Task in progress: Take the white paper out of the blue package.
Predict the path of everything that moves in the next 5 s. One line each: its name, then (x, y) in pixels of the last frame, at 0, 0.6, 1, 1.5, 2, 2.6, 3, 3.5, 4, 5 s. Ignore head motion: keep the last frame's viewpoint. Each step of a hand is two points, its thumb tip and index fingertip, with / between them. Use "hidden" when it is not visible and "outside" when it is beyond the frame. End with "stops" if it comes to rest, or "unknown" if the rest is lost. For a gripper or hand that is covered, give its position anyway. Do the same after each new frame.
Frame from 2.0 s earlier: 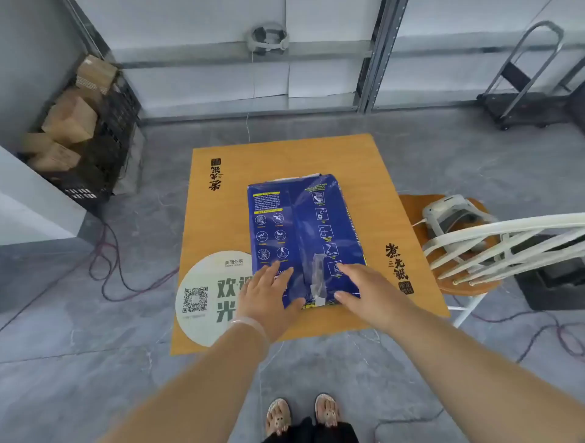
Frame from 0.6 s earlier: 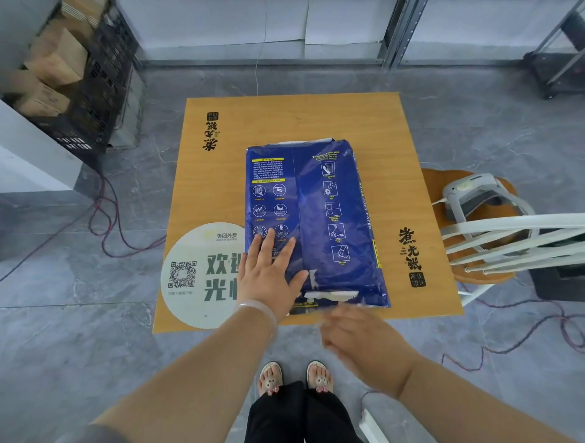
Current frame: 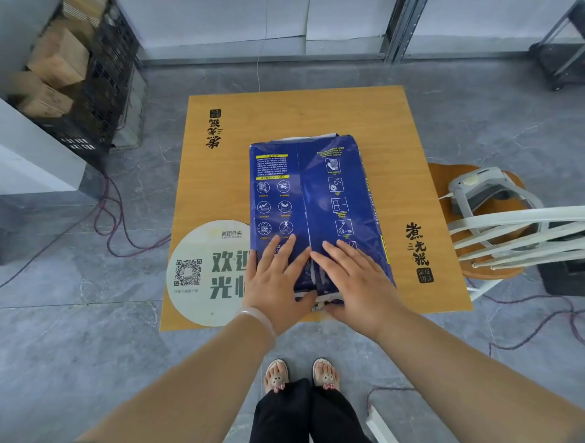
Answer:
stack of white paper: hidden (320, 250) (320, 250) (320, 250) (320, 250) (320, 250) (317, 248) (318, 256) (321, 265) (322, 430)
left hand: (315, 288)/(307, 245) (303, 259)/(305, 249) (241, 228)/(251, 227) (272, 253)/(288, 222) (273, 262)/(267, 223) (265, 269)/(269, 271) (274, 266)/(256, 278) (271, 283)/(255, 287) (268, 294)/(264, 297) (238, 407)/(252, 408)
right hand: (322, 302)/(315, 250) (348, 251)/(348, 242) (398, 197)/(399, 223) (375, 262)/(342, 233) (352, 269)/(353, 231) (369, 264)/(370, 258) (357, 258)/(377, 267) (363, 282)/(376, 277) (368, 286)/(370, 287) (400, 404)/(388, 392)

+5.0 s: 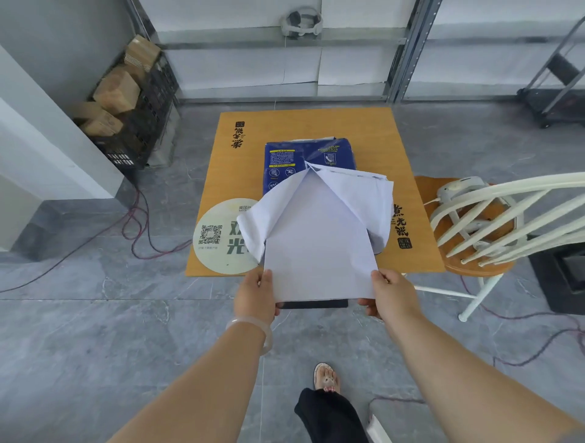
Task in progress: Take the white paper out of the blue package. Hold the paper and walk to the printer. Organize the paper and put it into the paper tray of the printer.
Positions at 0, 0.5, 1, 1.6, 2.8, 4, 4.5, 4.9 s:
stack of white paper: (319, 248) (329, 268) (343, 125) outside hidden hidden hidden hidden
left hand: (265, 269)/(274, 275) (266, 289)/(272, 293) (234, 189)/(251, 196) outside/(109, 33) unknown
right hand: (375, 270)/(368, 269) (395, 300)/(386, 297) (449, 184)/(431, 186) outside unknown

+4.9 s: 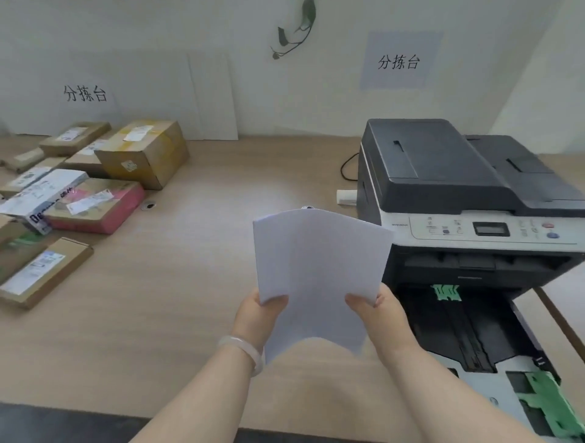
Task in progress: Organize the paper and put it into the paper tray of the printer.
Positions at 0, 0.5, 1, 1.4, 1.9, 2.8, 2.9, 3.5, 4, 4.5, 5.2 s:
stack of white paper: (318, 277) (313, 276) (286, 238) (313, 272) (312, 265) (274, 235) (286, 243) (315, 283) (329, 281) (328, 231) (438, 244)
left hand: (291, 298)/(293, 288) (286, 291)/(291, 291) (275, 260)/(279, 260) (239, 256)/(245, 254) (272, 278)/(272, 281) (247, 268)/(248, 269) (261, 277)/(264, 279) (265, 278)/(273, 281) (301, 296)/(301, 301) (291, 257)/(295, 267) (389, 234)/(395, 241)
right hand: (348, 300)/(344, 289) (335, 299)/(330, 301) (333, 265)/(329, 258) (353, 288)/(350, 280) (351, 290)/(347, 287) (335, 252)/(330, 255) (309, 260)/(306, 261) (343, 286)/(337, 283) (343, 295)/(340, 287) (348, 258)/(342, 260) (523, 246)/(507, 258)

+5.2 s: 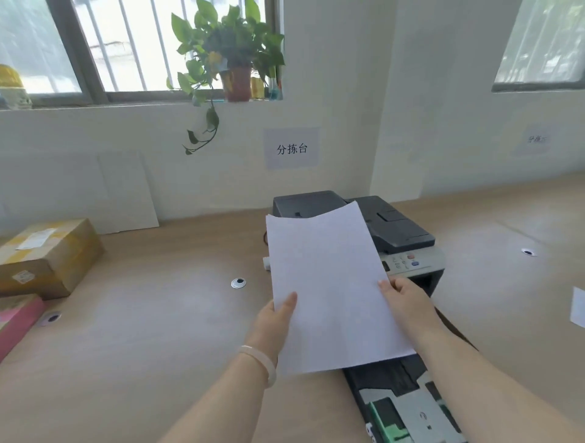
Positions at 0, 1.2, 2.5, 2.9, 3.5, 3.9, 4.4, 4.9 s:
stack of white paper: (331, 290) (416, 382) (407, 376) stops
left hand: (294, 292)/(302, 296) (376, 389)/(374, 389) (371, 397)/(372, 395) (372, 405)/(367, 394) (379, 409)/(366, 390) (376, 409)/(367, 387) (385, 408)/(367, 384) (392, 415)/(371, 390)
right hand: (382, 278)/(377, 289) (453, 366)/(453, 371) (459, 378)/(453, 376) (458, 386)/(453, 378) (453, 394)/(455, 381) (456, 385)/(456, 383) (454, 384)/(453, 381) (453, 382)/(452, 379)

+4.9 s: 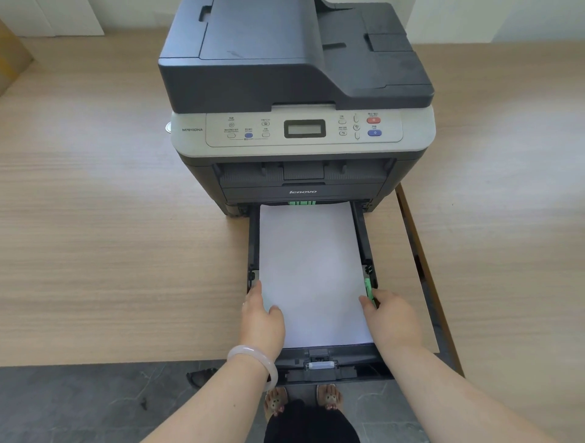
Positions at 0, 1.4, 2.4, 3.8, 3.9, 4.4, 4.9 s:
left hand: (268, 307)/(262, 277) (265, 313)/(261, 285) (264, 313)/(263, 285) (275, 354)/(248, 287) (273, 382)/(246, 293) (263, 387)/(257, 297) (264, 383)/(271, 315)
right hand: (364, 292)/(371, 287) (366, 291)/(369, 288) (364, 292)/(371, 286) (351, 353)/(360, 285) (355, 396)/(352, 299) (360, 382)/(338, 326) (359, 381)/(339, 341)

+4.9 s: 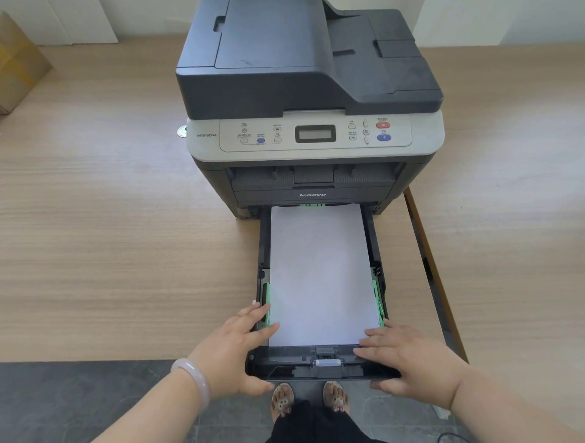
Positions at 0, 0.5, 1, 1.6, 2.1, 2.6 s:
black printer paper tray: (322, 292) (321, 293) (321, 280) (317, 240) (315, 222) (314, 216)
left hand: (275, 381)/(281, 316) (270, 388)/(256, 315) (258, 357)/(256, 316) (259, 261)/(206, 213) (261, 225)/(226, 193) (260, 209)/(225, 198)
right hand: (369, 381)/(348, 342) (389, 387)/(379, 331) (395, 359)/(391, 326) (372, 265)/(406, 217) (370, 225)/(389, 190) (367, 209)/(391, 190)

